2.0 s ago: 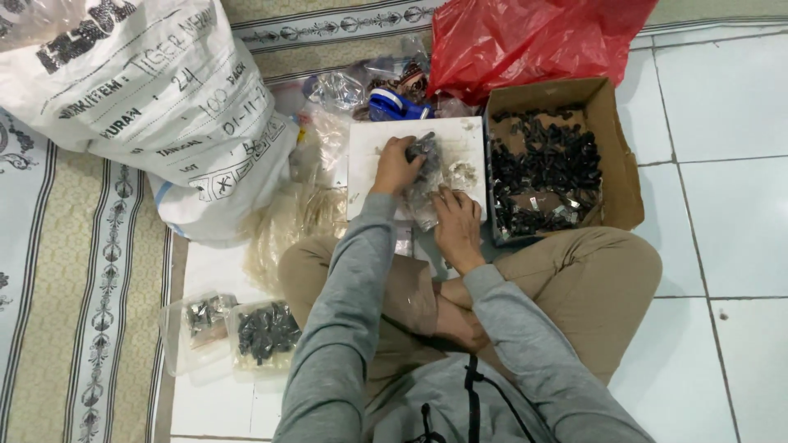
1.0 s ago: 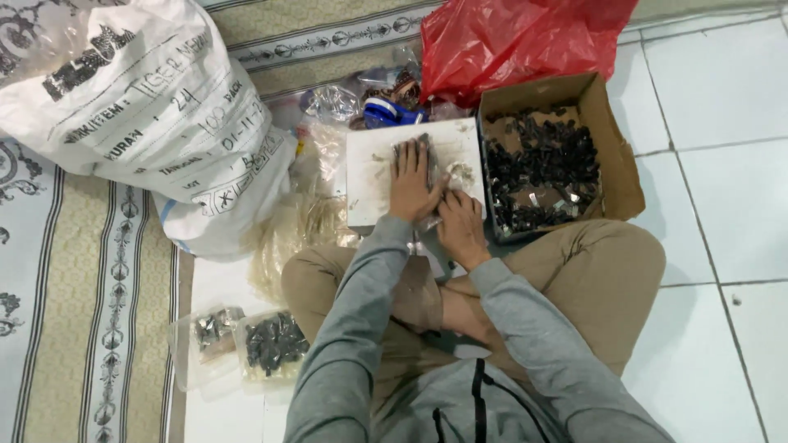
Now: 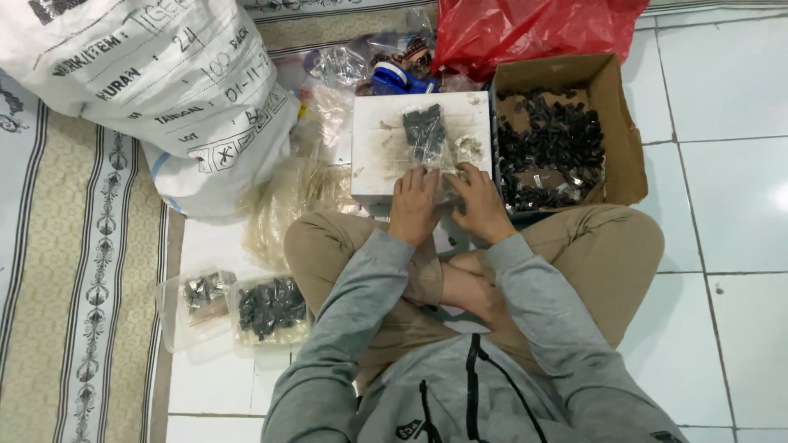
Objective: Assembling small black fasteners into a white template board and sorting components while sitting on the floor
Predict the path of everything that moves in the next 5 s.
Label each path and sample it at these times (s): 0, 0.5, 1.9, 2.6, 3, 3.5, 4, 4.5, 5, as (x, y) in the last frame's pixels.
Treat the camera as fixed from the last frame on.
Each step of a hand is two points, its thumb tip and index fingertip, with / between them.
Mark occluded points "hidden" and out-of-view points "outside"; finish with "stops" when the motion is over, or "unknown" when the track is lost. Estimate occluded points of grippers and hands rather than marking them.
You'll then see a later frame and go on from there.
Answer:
left hand: (438, 209)/(436, 171) (428, 181)/(430, 178) (421, 156)/(417, 156) (443, 169)/(437, 148) (461, 179)/(445, 148) stops
right hand: (457, 210)/(444, 174) (451, 177)/(448, 165) (445, 151)/(448, 148) (449, 152)/(449, 143) (445, 78)/(445, 72) (423, 80)/(426, 79) (425, 75)/(426, 73) (442, 86)/(443, 74) (449, 86)/(450, 78)

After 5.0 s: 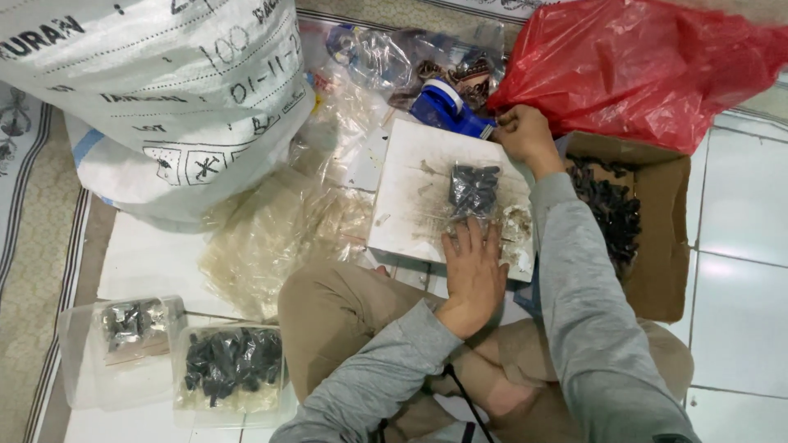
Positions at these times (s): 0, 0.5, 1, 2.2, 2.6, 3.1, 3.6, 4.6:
clear plastic bag of black fasteners: (474, 192) (475, 189) (476, 187) (508, 236) (503, 237) (505, 234) (491, 219) (349, 307)
strip of clear tape: (492, 128) (504, 205) (484, 209) hidden hidden hidden hidden hidden
left hand: (505, 267)/(490, 225) (504, 276)/(484, 231) (501, 279)/(482, 234) (487, 224)/(491, 224) (480, 215)/(468, 212) (486, 240)/(489, 201) (491, 245)/(493, 205) (335, 354)/(284, 325)
right hand: (499, 132)/(500, 121) (506, 202)/(506, 194) (484, 212)/(494, 197) (518, 245)/(538, 206) (518, 226)/(524, 221) (518, 232)/(534, 202) (488, 243)/(502, 209) (385, 266)/(381, 261)

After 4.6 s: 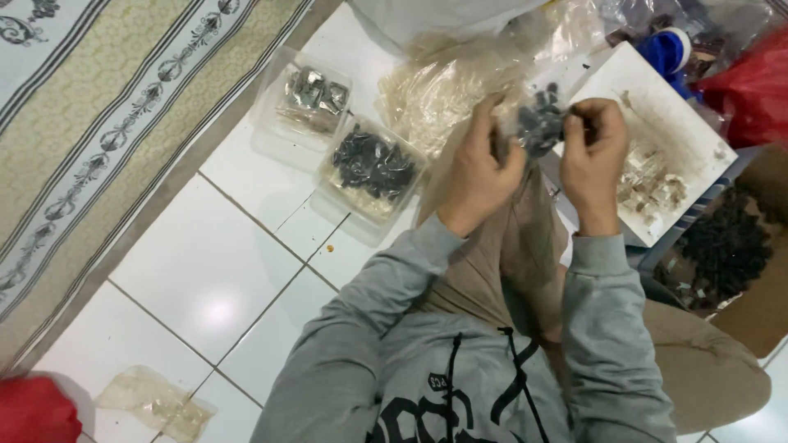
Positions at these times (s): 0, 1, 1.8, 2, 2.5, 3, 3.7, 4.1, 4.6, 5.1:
clear plastic bag of black fasteners: (539, 123) (361, 157) (367, 162) stops
small black fastener: hidden hidden hidden hidden hidden hidden hidden hidden (736, 207) (715, 193)
left hand: (512, 147)/(500, 94) (392, 231)/(378, 183) (622, 226)/(654, 202) (695, 261)/(724, 251) (715, 242)/(748, 225) (704, 237)/(696, 241) (690, 255)/(690, 254) (722, 258)/(720, 258) (724, 193)/(724, 185) (711, 184)/(715, 181)
right hand: (574, 116)/(578, 107) (383, 176)/(394, 168) (690, 251)/(691, 243) (729, 274)/(733, 265) (710, 259)/(709, 252) (712, 254)/(708, 251) (691, 259)/(683, 260) (709, 271)/(701, 270) (745, 211)/(750, 204) (728, 200)/(736, 191)

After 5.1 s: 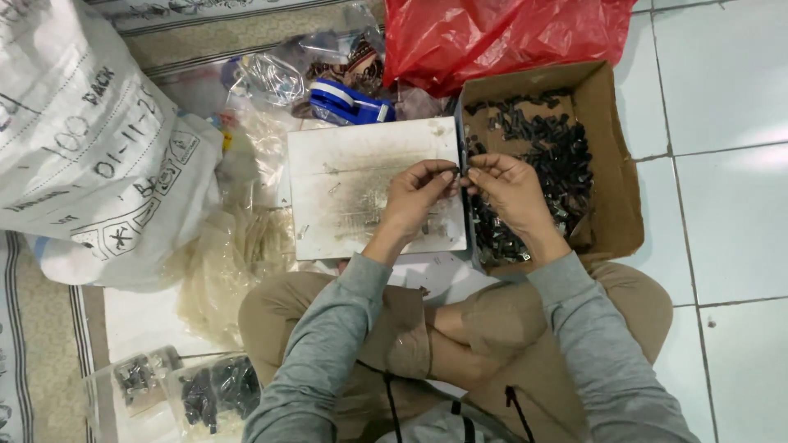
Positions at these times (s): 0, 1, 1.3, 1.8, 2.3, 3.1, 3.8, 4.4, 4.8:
small black fastener: (459, 176) (460, 177) (462, 176) (463, 174) (466, 173) (452, 136) (438, 135) stops
left hand: (449, 174)/(452, 165) (455, 176)/(457, 163) (460, 179)/(461, 166) (456, 175)/(456, 163) (462, 177)/(463, 164) (438, 172)/(424, 137) (447, 173)/(428, 135) (448, 173)/(424, 135) (497, 220)/(506, 204)
right hand: (471, 175)/(471, 160) (465, 180)/(462, 174) (469, 179)/(463, 177) (468, 174)/(466, 170) (472, 176)/(468, 175) (457, 137)/(454, 129) (439, 142)/(434, 134) (500, 133)/(496, 115) (517, 215)/(511, 207)

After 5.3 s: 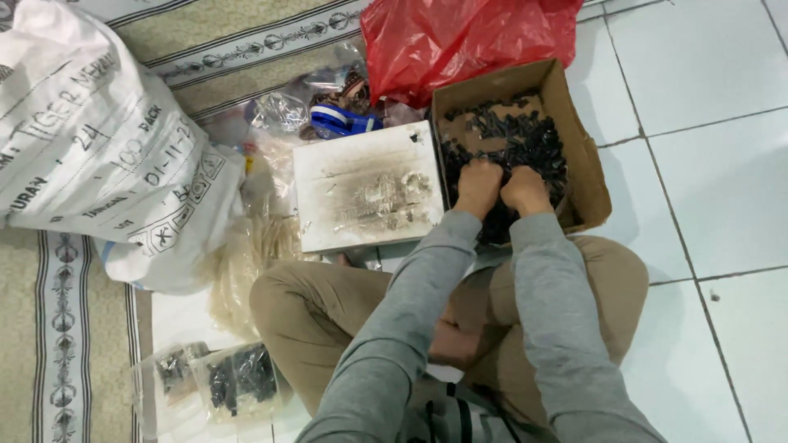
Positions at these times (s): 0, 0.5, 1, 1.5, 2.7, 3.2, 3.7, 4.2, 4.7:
small black fastener: hidden hidden hidden hidden (420, 158) (417, 164) (419, 161) (419, 166) (409, 140)
left hand: (488, 171)/(489, 174) (490, 191)/(496, 176) (489, 191)/(498, 180) (489, 184)/(493, 189) (404, 159)/(407, 153) (402, 160)/(406, 155) (403, 162)/(406, 154) (397, 171)/(396, 158) (401, 171)/(389, 144)
right hand: (514, 188)/(510, 181) (511, 185)/(508, 173) (507, 186)/(507, 184) (517, 186)/(516, 192) (422, 154)/(419, 153) (417, 161)/(414, 163) (422, 153)/(418, 147) (416, 166)/(415, 161) (405, 142)/(403, 135)

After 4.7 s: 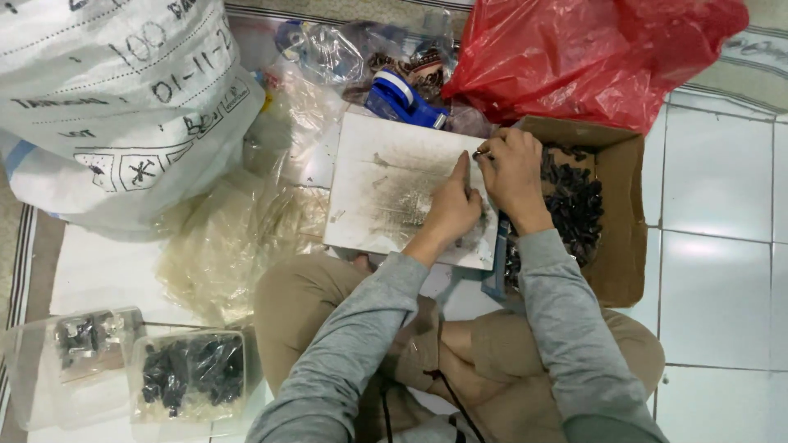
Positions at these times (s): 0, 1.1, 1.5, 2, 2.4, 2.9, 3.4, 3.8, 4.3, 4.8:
small black fastener: hidden hidden hidden hidden hidden hidden hidden (584, 219) (528, 212) (534, 207)
left hand: (476, 193)/(467, 155) (496, 192)/(488, 189) (534, 252)/(546, 243) (528, 210)/(529, 214) (546, 231)/(550, 221) (552, 233)/(555, 225) (546, 229)/(540, 231) (580, 222)/(580, 213) (524, 210)/(528, 202) (524, 212)/(525, 202)
right hand: (481, 158)/(485, 151) (588, 206)/(593, 206) (555, 252)/(557, 244) (562, 237)/(561, 226) (566, 229)/(561, 219) (565, 228)/(557, 226) (566, 227)/(560, 232) (583, 216)/(579, 214) (555, 216)/(551, 210) (545, 212)/(541, 207)

